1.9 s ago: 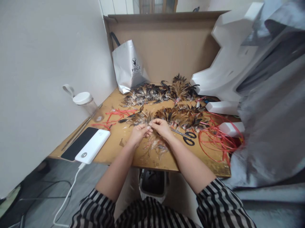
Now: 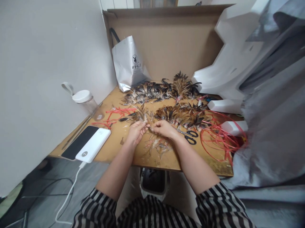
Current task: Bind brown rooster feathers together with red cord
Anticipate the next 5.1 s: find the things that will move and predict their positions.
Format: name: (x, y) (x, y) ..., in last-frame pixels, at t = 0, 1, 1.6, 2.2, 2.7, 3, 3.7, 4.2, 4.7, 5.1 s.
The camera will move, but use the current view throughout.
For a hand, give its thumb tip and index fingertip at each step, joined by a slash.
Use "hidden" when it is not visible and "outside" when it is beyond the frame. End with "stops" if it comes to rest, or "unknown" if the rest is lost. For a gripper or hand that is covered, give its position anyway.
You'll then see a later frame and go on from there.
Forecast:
left hand: (147, 123)/(146, 122) (149, 124)/(150, 124) (149, 125)/(150, 125) (150, 125)/(150, 126) (150, 125)/(150, 126) (150, 124)/(151, 126) stops
right hand: (151, 130)/(153, 132) (153, 122)/(153, 125) (151, 122)/(150, 126) (151, 121)/(152, 125) (149, 122)/(149, 127) (151, 120)/(151, 126) (150, 120)/(150, 126) stops

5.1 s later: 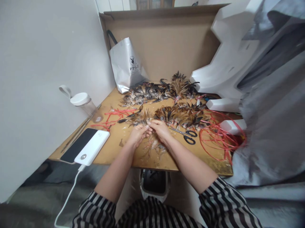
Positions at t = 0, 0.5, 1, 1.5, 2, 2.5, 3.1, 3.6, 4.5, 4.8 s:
left hand: (150, 126)/(150, 128) (146, 125)/(148, 123) (149, 125)/(151, 126) (154, 130)/(154, 133) (154, 131)/(154, 135) (154, 130)/(154, 131) (145, 123)/(146, 123) stops
right hand: (148, 123)/(149, 128) (147, 130)/(144, 121) (148, 129)/(147, 128) (150, 127)/(153, 129) (148, 128)/(152, 128) (149, 125)/(152, 127) (159, 116)/(159, 116) (153, 123)/(152, 124) (150, 120)/(151, 122) (153, 120)/(153, 121)

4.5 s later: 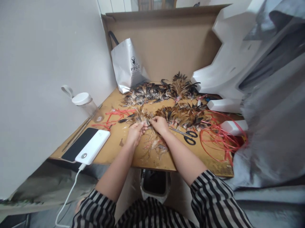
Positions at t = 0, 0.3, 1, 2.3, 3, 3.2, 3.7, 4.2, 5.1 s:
right hand: (150, 120)/(152, 122) (154, 120)/(153, 121) (148, 120)/(148, 122) (154, 117)/(154, 118) (152, 119)/(152, 120) (154, 115)/(154, 117) (148, 120)/(149, 122) stops

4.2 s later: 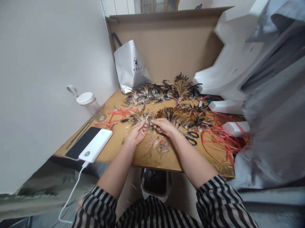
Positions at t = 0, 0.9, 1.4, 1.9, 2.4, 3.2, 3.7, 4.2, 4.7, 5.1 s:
left hand: (145, 123)/(145, 121) (148, 125)/(149, 124) (150, 125)/(151, 126) (150, 125)/(150, 126) (148, 125)/(149, 124) (149, 125)/(150, 126) (147, 124)/(148, 123) (150, 125)/(150, 125) stops
right hand: (150, 120)/(151, 124) (151, 119)/(153, 121) (150, 121)/(151, 123) (149, 122)/(150, 124) (149, 122)/(150, 123) (149, 122)/(149, 122) (148, 127)/(146, 123) (149, 127)/(150, 127) (151, 121)/(151, 121) (151, 120)/(152, 121)

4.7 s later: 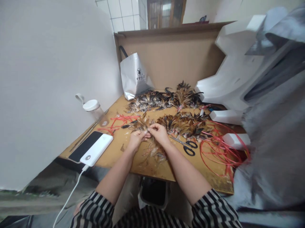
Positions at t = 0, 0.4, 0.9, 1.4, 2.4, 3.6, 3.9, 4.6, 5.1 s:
left hand: (148, 132)/(148, 133) (146, 132)/(148, 134) (145, 132)/(146, 134) (143, 132)/(144, 132) (144, 134)/(144, 133) (147, 138)/(148, 139) (148, 138)/(148, 139) (149, 139)/(149, 141) (150, 139)/(150, 142)
right hand: (149, 129)/(149, 129) (149, 128)/(150, 129) (147, 129)/(149, 128) (149, 128)/(149, 130) (151, 130)/(150, 129) (148, 135)/(148, 136) (148, 136)/(148, 136) (148, 135)/(151, 141) (151, 133)/(153, 128)

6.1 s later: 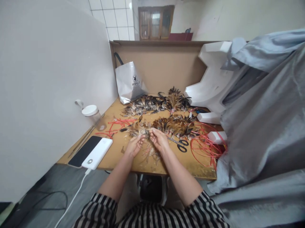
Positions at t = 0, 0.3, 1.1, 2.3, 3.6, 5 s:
right hand: (153, 130)/(152, 129) (146, 135)/(147, 135) (146, 138)/(143, 139) (146, 139)/(145, 138) (152, 136)/(154, 139) (155, 130)/(156, 131)

